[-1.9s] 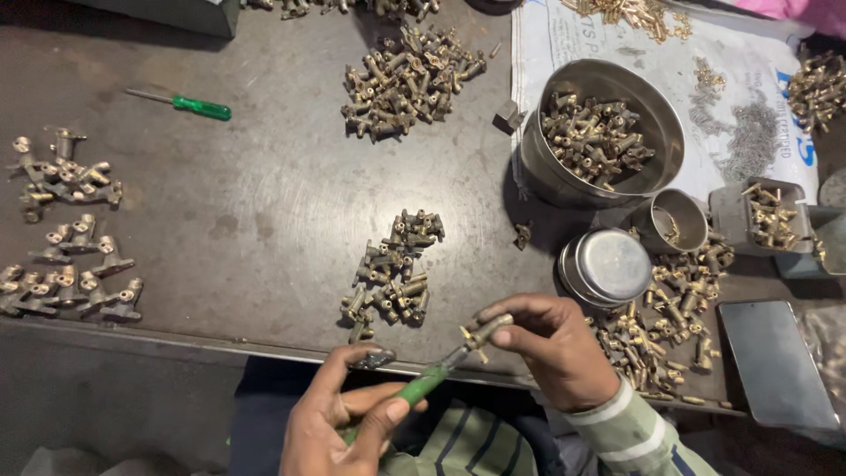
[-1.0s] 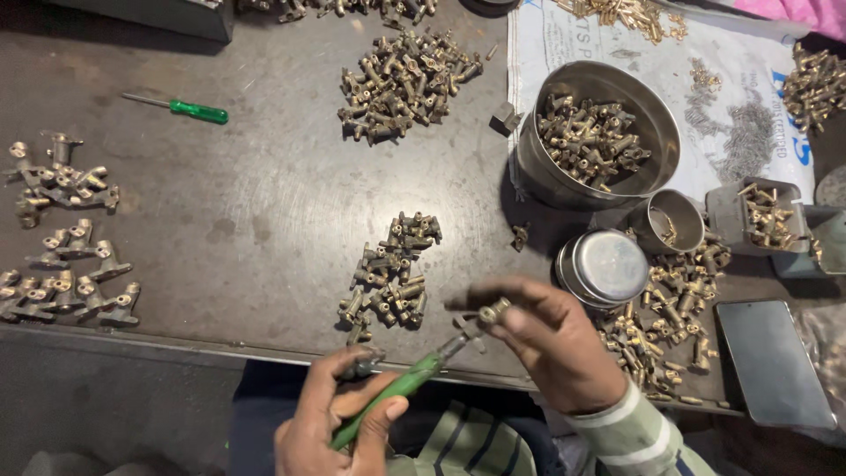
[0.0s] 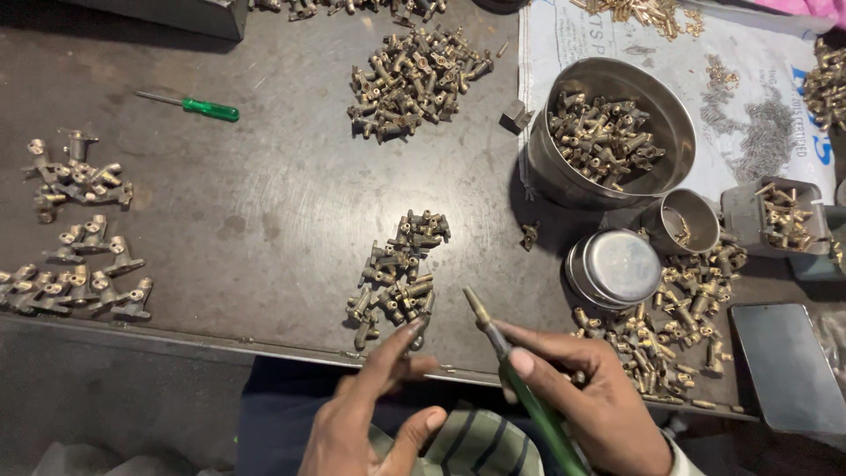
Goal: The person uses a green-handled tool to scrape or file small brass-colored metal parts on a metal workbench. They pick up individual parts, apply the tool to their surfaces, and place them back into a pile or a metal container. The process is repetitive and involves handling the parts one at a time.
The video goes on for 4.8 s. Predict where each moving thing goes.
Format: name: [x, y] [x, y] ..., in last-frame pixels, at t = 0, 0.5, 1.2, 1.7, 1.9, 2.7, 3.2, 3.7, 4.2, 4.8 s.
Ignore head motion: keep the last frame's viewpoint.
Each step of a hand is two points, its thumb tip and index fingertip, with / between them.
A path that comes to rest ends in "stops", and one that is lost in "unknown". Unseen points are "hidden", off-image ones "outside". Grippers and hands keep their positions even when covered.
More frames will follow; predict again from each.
green-handled tool: [525, 386] [528, 403] [440, 335] [463, 362] [469, 357] [413, 366] [422, 376] [439, 382] [446, 364] [437, 363]
brass valve body: hidden hidden hidden [522, 281] [516, 288] [490, 307] [504, 310] stops
left hand: [441, 408]/[410, 317] [410, 390]/[449, 322] [421, 359]/[392, 318] [433, 394]/[418, 372] [426, 388]/[425, 376] [373, 377]/[366, 354] [410, 392]/[397, 346] [412, 396]/[408, 361] [434, 385]/[420, 350] [424, 382]/[413, 340]
right hand: [520, 360]/[493, 334] [522, 374]/[493, 350] [484, 314]/[464, 297] [547, 264]/[519, 265] [537, 267]/[513, 270] [513, 301]/[496, 301] [516, 312]/[494, 287] [517, 311]/[501, 292] [529, 298]/[507, 289] [522, 307]/[506, 290]

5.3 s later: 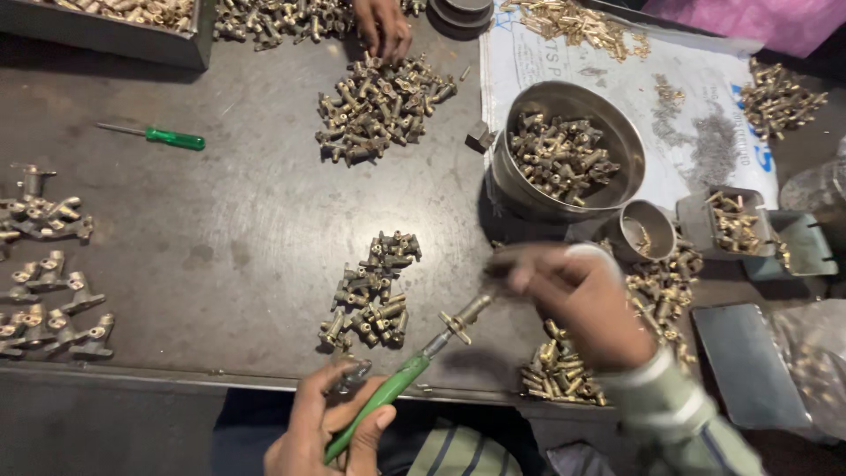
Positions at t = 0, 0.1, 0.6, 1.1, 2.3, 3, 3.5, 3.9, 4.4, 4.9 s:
green-handled tool: [389, 391] [390, 389] [481, 304] [338, 407] [389, 385] [358, 429] [385, 440] [376, 440] [426, 390] [499, 420]
brass valve body: [465, 316] [460, 329] [572, 201] hidden hidden hidden hidden hidden hidden hidden
brass valve body: hidden hidden hidden [398, 326] [434, 337] [383, 381] [433, 371] [407, 383] [476, 398] hidden
left hand: [381, 402]/[348, 364] [385, 402]/[358, 368] [455, 352]/[455, 287] [330, 419]/[304, 372] [365, 417]/[361, 378] [335, 449]/[314, 408] [378, 449]/[344, 396] [372, 451]/[339, 400] [431, 421]/[374, 355] [404, 427]/[396, 351]
right hand: [512, 277]/[501, 275] [478, 323]/[465, 310] [559, 292]/[527, 302] [439, 307]/[436, 295] [452, 347]/[436, 331] [404, 360]/[390, 344] [455, 351]/[432, 333] [418, 368]/[408, 349] [437, 394]/[420, 377] [489, 386]/[462, 357]

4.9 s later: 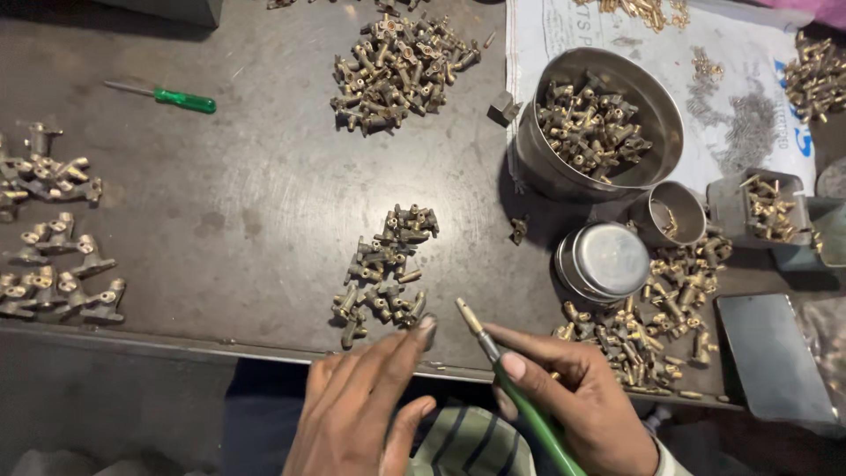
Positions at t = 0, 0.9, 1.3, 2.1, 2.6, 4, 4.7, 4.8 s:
green-handled tool: [521, 399] [509, 368] [396, 359] [409, 380] [390, 382] [388, 395] [404, 393] [399, 379]
brass valve body: hidden hidden [498, 302] [484, 327] [464, 325] [440, 317] [457, 321] [455, 316]
left hand: [424, 402]/[416, 325] [459, 401]/[402, 311] [370, 379]/[345, 352] [384, 393]/[360, 348] [351, 395]/[340, 352] [372, 406]/[364, 361] [388, 402]/[375, 360] [380, 401]/[363, 361]
right hand: [513, 364]/[483, 334] [511, 327]/[474, 312] [523, 289]/[492, 280] [503, 317]/[485, 292] [482, 327]/[472, 311] [459, 313]/[438, 301] [474, 312]/[459, 301] [475, 312]/[460, 303]

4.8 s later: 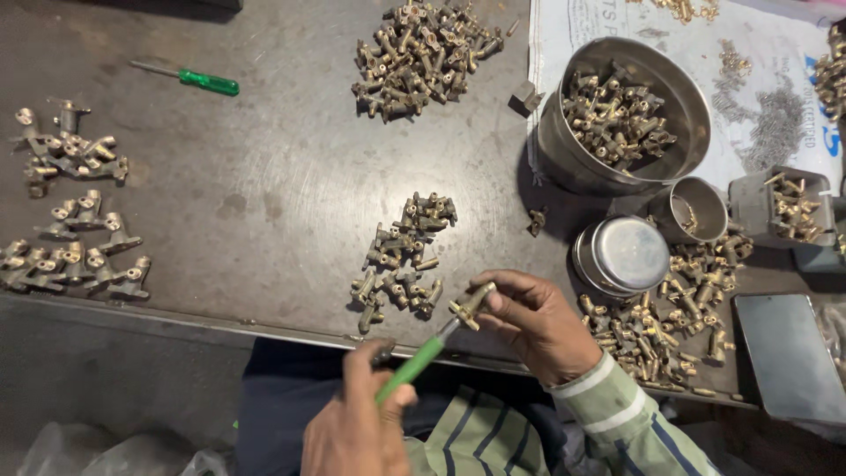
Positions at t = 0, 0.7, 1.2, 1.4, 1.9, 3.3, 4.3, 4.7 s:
green-handled tool: [415, 365] [428, 369] [422, 363] [439, 378] [447, 365] [365, 370] [356, 392] [386, 376]
brass valve body: [472, 305] [526, 271] [477, 318] [557, 256] [509, 317] hidden hidden hidden
brass valve body: [431, 296] [431, 296] [431, 296] [431, 296] [431, 296] [431, 296] [430, 300] [456, 303]
left hand: [396, 385]/[379, 346] [419, 375]/[403, 333] [408, 381]/[392, 355] [413, 383]/[397, 327] [428, 390]/[418, 348] [362, 377]/[343, 333] [346, 404]/[320, 371] [374, 396]/[359, 354]
right hand: [492, 302]/[476, 292] [546, 264]/[523, 262] [499, 304]/[483, 300] [571, 273]/[551, 254] [522, 322]/[509, 298] [493, 290]/[485, 260] [442, 313]/[441, 290] [472, 317]/[470, 312]

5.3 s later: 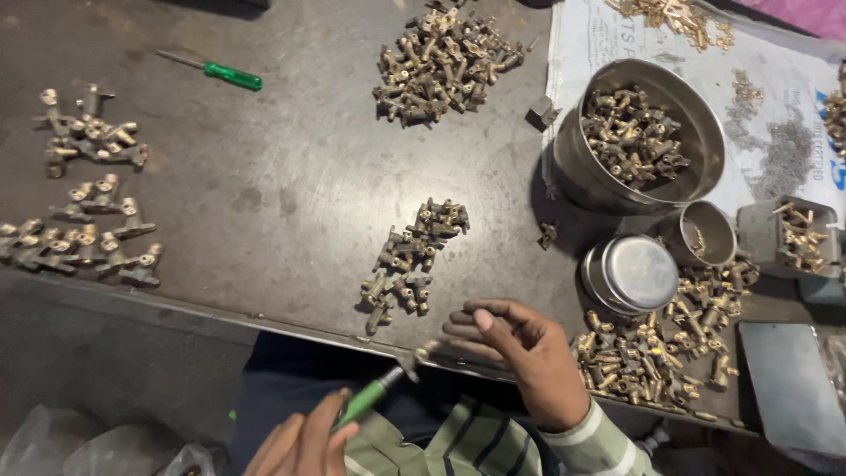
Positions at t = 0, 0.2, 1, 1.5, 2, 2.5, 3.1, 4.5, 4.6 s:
green-handled tool: [365, 399] [369, 400] [425, 402] [522, 389] [545, 416] [545, 411] [527, 381] [429, 369] [447, 352]
brass valve body: [418, 358] [424, 357] [533, 298] hidden hidden hidden hidden [534, 314] [520, 315]
left hand: [355, 420]/[338, 391] [351, 422]/[341, 397] [400, 409]/[401, 368] [439, 410]/[420, 335] [436, 383]/[471, 322] [409, 392]/[461, 320] [474, 394]/[417, 302] [406, 375]/[390, 332] [409, 377]/[401, 348]
right hand: [484, 321]/[467, 311] [463, 335]/[452, 318] [541, 291]/[521, 277] [511, 355]/[487, 336] [529, 386]/[499, 354] [538, 374]/[503, 349] [529, 338]/[495, 320] [567, 311]/[544, 290] [544, 307]/[527, 298]

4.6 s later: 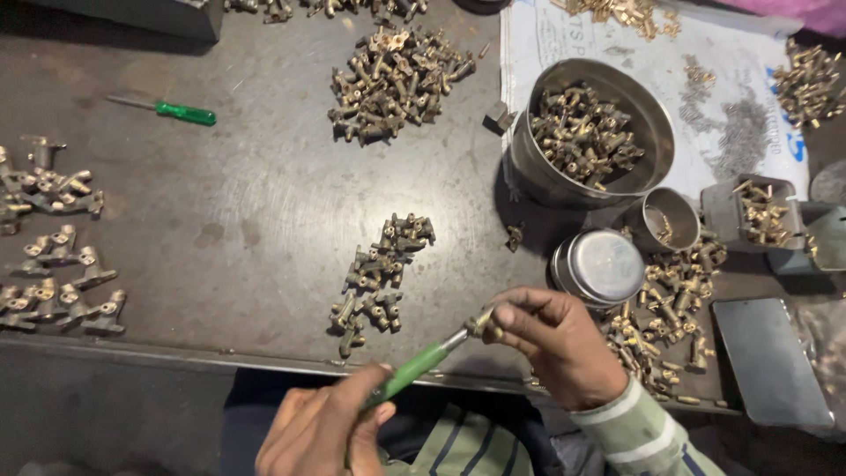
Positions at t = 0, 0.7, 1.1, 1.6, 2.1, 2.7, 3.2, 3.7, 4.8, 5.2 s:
green-handled tool: [412, 369] [414, 382] [408, 392] [411, 373] [423, 389] [421, 363] [403, 379] [367, 370] [349, 374] [403, 352]
brass valve body: [485, 323] [473, 319] [492, 300] [479, 327] [484, 326] [477, 313] [474, 330] [618, 113] hidden hidden
brass valve body: hidden hidden hidden hidden hidden hidden hidden hidden [458, 262] [471, 306]
left hand: [377, 398]/[364, 370] [388, 405]/[376, 361] [396, 399]/[376, 351] [380, 396]/[371, 368] [406, 395]/[390, 356] [391, 402]/[395, 376] [372, 404]/[371, 375] [368, 386]/[337, 341] [351, 380]/[309, 343] [398, 367]/[375, 320]
right hand: [509, 312]/[493, 304] [499, 311]/[482, 301] [521, 290]/[498, 276] [491, 320]/[476, 309] [510, 310]/[494, 300] [502, 322]/[482, 295] [487, 335]/[474, 316] [724, 126]/[742, 88] [473, 261]/[463, 250] [476, 321]/[473, 287]

